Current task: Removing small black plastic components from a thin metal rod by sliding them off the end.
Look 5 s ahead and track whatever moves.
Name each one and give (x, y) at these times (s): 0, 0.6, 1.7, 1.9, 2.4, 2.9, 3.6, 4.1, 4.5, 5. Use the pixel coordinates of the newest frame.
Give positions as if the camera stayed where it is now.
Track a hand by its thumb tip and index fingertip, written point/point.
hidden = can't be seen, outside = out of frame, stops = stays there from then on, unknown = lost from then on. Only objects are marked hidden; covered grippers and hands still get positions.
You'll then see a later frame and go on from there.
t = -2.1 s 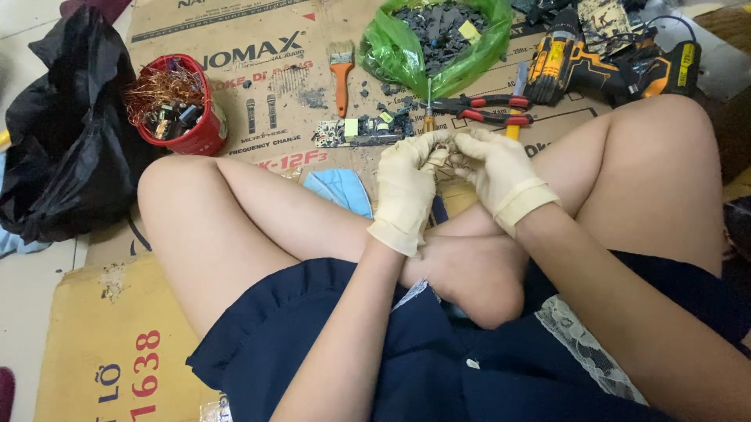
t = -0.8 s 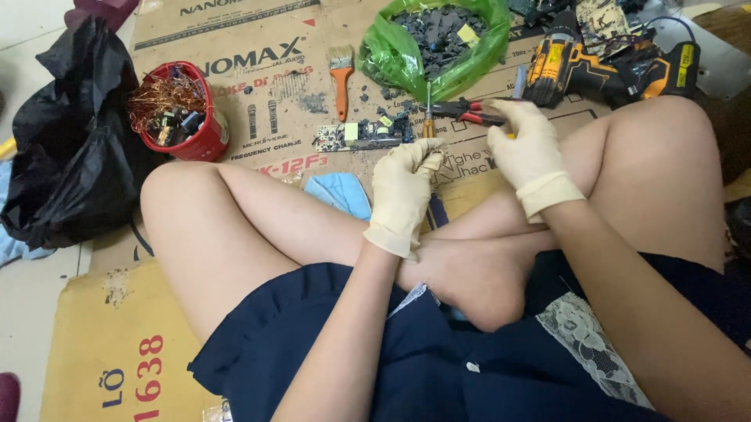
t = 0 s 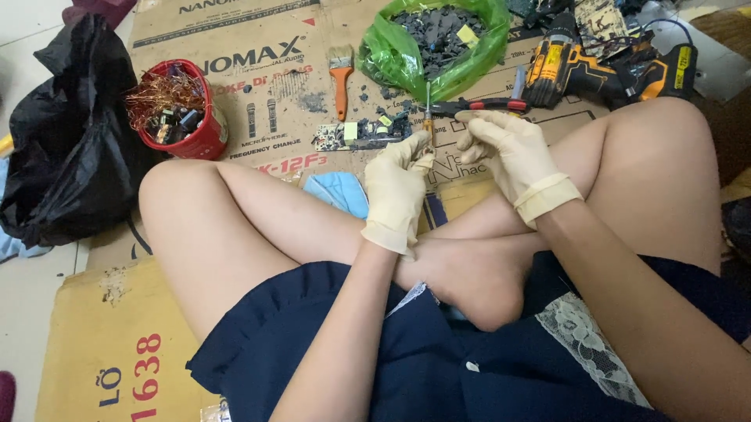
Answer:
small black component with thin metal wire: (424, 152) (419, 152) (430, 144) (432, 143) (437, 146) (435, 153) stops
left hand: (435, 160)/(427, 136) (426, 151)/(421, 141) (429, 138)/(417, 121) (439, 142)/(429, 125) (436, 147)/(431, 133) (440, 157)/(436, 153) (436, 159)/(441, 160) (437, 164)/(439, 171) (432, 162)/(433, 166) (432, 159)/(432, 161)
right hand: (474, 121)/(469, 110) (499, 133)/(501, 104) (438, 146)/(438, 148) (438, 145)/(438, 143) (443, 141)/(443, 138) (443, 152)/(437, 139) (452, 148)/(445, 136) (453, 165)/(452, 155) (456, 130)/(456, 150) (485, 117)/(492, 96)

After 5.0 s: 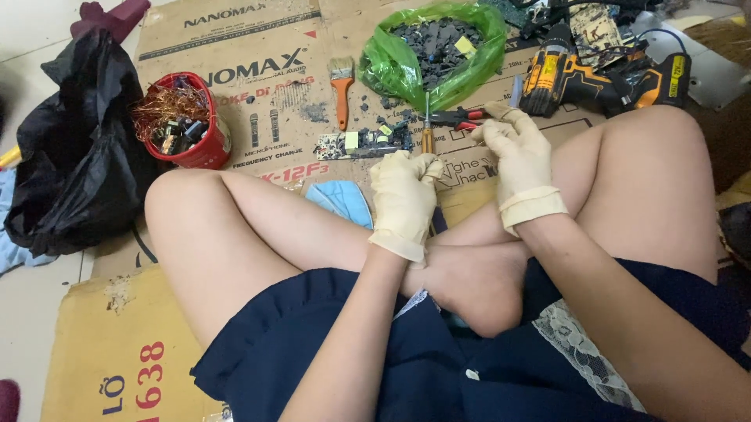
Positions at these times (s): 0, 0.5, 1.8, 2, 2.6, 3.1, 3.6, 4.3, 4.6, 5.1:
left hand: (433, 168)/(433, 170) (429, 168)/(427, 168) (436, 157)/(433, 143) (440, 158)/(438, 146) (441, 161)/(437, 148) (433, 168)/(432, 163) (444, 175)/(443, 166) (442, 178)/(438, 176) (438, 170)/(433, 167) (437, 170)/(435, 169)
right hand: (484, 127)/(490, 107) (570, 86)/(516, 110) (427, 173)/(433, 161) (431, 166)/(437, 156) (440, 159)/(457, 142) (434, 164)/(433, 154) (446, 163)/(446, 160) (449, 169)/(458, 162) (441, 154)/(446, 144) (447, 140)/(441, 126)

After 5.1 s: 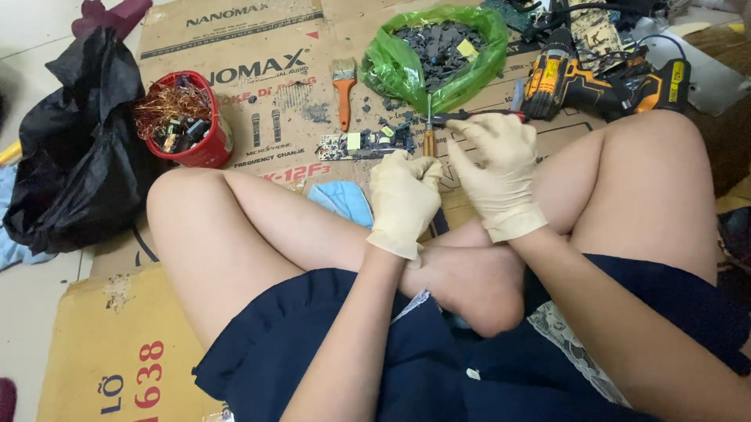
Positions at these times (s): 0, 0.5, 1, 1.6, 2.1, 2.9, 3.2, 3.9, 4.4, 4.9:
small black component with thin metal wire: (437, 166) (437, 166) (414, 166) (425, 158) (426, 160) (437, 158) (439, 160) (442, 170) (438, 178) (434, 178)
left hand: (440, 170)/(438, 169) (440, 168)/(435, 170) (431, 169)/(424, 174) (429, 162)/(418, 167) (429, 166)/(422, 160) (440, 158)/(433, 147) (439, 163)/(434, 153) (448, 179)/(438, 179) (452, 181)/(442, 183) (446, 184)/(433, 186)
right hand: (450, 140)/(445, 125) (514, 119)/(505, 123) (536, 110)/(506, 119) (450, 160)/(446, 146) (447, 163)/(441, 149) (443, 151)/(446, 148) (442, 148)/(452, 147) (444, 157)/(445, 154) (442, 196)/(452, 185) (451, 183)/(453, 169)

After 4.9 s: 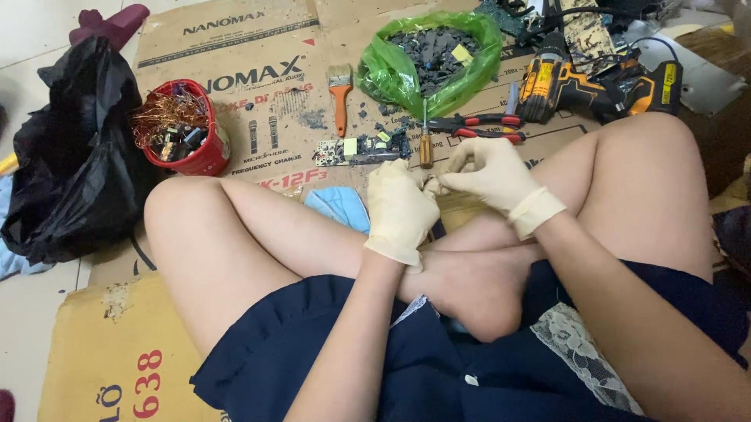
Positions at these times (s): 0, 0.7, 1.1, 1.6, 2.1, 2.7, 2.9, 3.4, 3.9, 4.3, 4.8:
small black component with thin metal wire: (431, 179) (432, 175) (434, 176) (435, 177) (434, 179) (417, 175) (421, 172) (430, 162) (427, 155) (434, 161) (435, 157)
left hand: (442, 185)/(430, 187) (438, 178)/(430, 182) (439, 180)/(430, 183) (436, 180)/(427, 181) (436, 180)/(425, 181) (430, 176)/(420, 176) (428, 175)/(418, 175) (432, 166)/(425, 158) (429, 160)/(424, 153) (437, 167)/(435, 162) (437, 163)/(427, 139)
right hand: (448, 184)/(450, 170) (459, 133)/(457, 146) (443, 151)/(456, 171) (444, 143)/(489, 166) (472, 123)/(511, 164) (464, 135)/(466, 140) (434, 172)/(412, 157) (445, 167)/(443, 164) (431, 161)/(436, 153) (429, 170)/(435, 161) (436, 167)/(437, 155)

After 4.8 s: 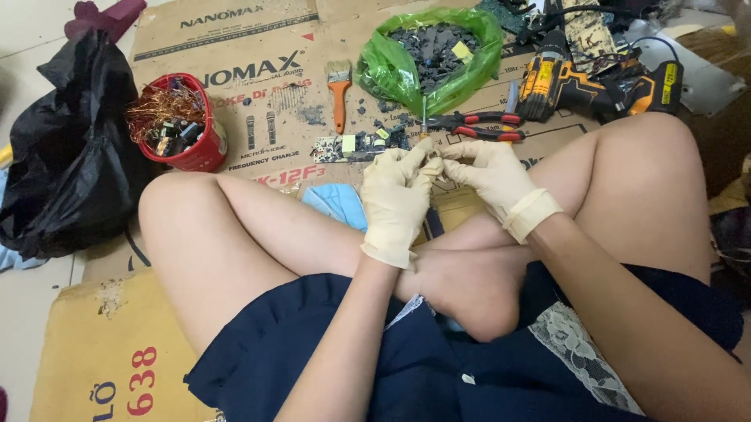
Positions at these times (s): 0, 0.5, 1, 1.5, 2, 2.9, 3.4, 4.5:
small black component with thin metal wire: (434, 157) (437, 156) (443, 159) (429, 161) (434, 158) (439, 165) (438, 167) (421, 171)
left hand: (435, 163)/(426, 139) (439, 162)/(432, 139) (444, 166)/(440, 149) (428, 158)/(424, 146) (441, 163)/(428, 150) (443, 173)/(435, 168) stops
right hand: (435, 167)/(436, 155) (440, 174)/(441, 158) (438, 168)/(450, 151) (433, 169)/(437, 155) (433, 158)/(440, 154) (444, 162)/(446, 160) (437, 179)/(456, 178) (603, 90)/(563, 139)

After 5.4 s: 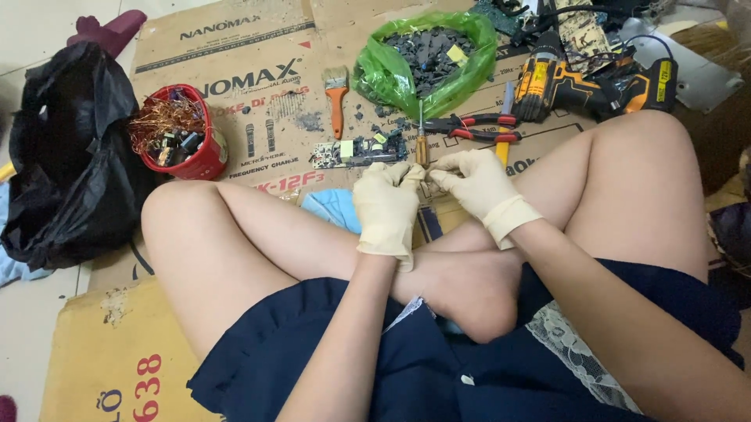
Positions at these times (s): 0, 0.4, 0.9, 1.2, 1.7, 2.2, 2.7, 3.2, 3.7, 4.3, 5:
small black component with thin metal wire: (422, 172) (420, 173) (418, 167) (422, 168) (420, 168) (424, 169) (426, 166) (417, 155) (423, 155) (428, 157) (430, 165)
left hand: (427, 171)/(415, 164) (424, 172)/(412, 165) (424, 169)/(413, 163) (425, 171)/(415, 163) (420, 169)/(413, 160) (430, 174)/(421, 163) (430, 169)/(421, 158) (419, 159)/(410, 137) (427, 163)/(419, 143) (429, 160)/(420, 144) (431, 169)/(422, 157)
right hand: (433, 183)/(432, 174) (420, 188)/(422, 179) (421, 170)/(426, 167) (426, 167)/(435, 166) (426, 169)/(427, 167) (427, 173)/(428, 165) (430, 169)/(432, 163) (424, 171)/(429, 157) (425, 167)/(430, 154) (421, 162)/(433, 146) (426, 172)/(434, 159)

